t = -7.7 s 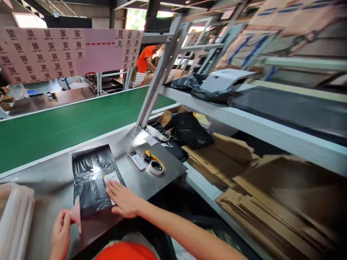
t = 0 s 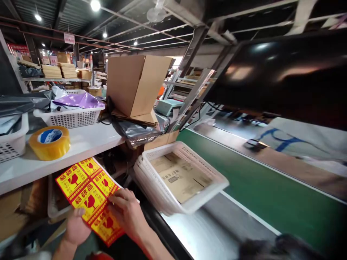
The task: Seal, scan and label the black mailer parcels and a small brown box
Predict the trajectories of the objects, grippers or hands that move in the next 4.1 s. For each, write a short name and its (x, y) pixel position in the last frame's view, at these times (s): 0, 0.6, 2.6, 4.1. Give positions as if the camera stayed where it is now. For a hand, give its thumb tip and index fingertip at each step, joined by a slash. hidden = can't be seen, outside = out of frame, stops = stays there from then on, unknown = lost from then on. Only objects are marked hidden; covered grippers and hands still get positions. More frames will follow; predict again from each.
left hand: (85, 207)/(92, 195) (88, 197)/(96, 190) unknown
right hand: (108, 204)/(106, 200) (108, 200)/(104, 196) outside outside

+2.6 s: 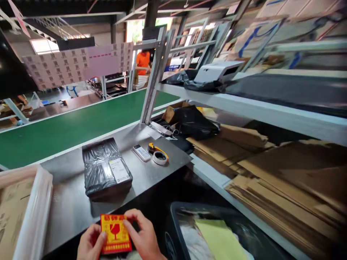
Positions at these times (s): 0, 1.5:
single red and yellow fragile sticker: (115, 233) (112, 145)
right hand: (125, 219)/(125, 222) (115, 141)/(113, 140)

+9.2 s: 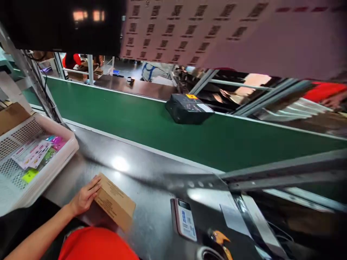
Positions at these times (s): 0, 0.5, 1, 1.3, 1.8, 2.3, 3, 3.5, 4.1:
small brown cardboard box: (114, 201) (112, 204) (107, 204) (96, 206) (102, 200) (105, 195) (105, 195) (106, 194) (118, 208)
yellow tape dispenser: (216, 247) (158, 222) (116, 204) (119, 206) (121, 208) (123, 210) (116, 199) (115, 197) (135, 232)
left hand: (95, 194)/(103, 185) (95, 194)/(103, 186) (95, 194)/(103, 187) (98, 189)/(105, 191) (100, 180)/(100, 190) (96, 167)/(98, 173) (98, 164)/(97, 170) (101, 177)/(100, 178) (114, 169)/(106, 178)

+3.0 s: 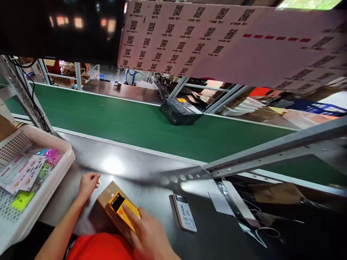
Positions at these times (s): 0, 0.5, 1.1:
small brown cardboard box: (114, 206) (113, 207) (129, 220)
yellow tape dispenser: (124, 209) (123, 208) (150, 242)
left hand: (100, 174)/(98, 181) (103, 187)/(101, 188) (117, 178)/(108, 188)
right hand: (134, 233)/(123, 207) (132, 228)/(121, 204) outside/(146, 240)

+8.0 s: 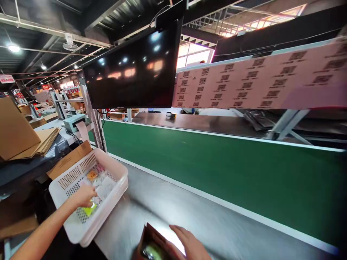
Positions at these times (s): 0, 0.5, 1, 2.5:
small brown cardboard box: hidden hidden (150, 247) outside
small white item in clear packet: (103, 191) (99, 190) (141, 201) hidden

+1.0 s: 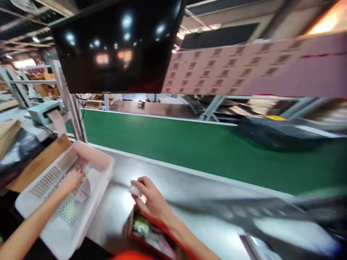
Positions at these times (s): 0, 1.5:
small brown cardboard box: (152, 235) (166, 242)
left hand: (80, 181)/(84, 179) (148, 236)/(149, 223)

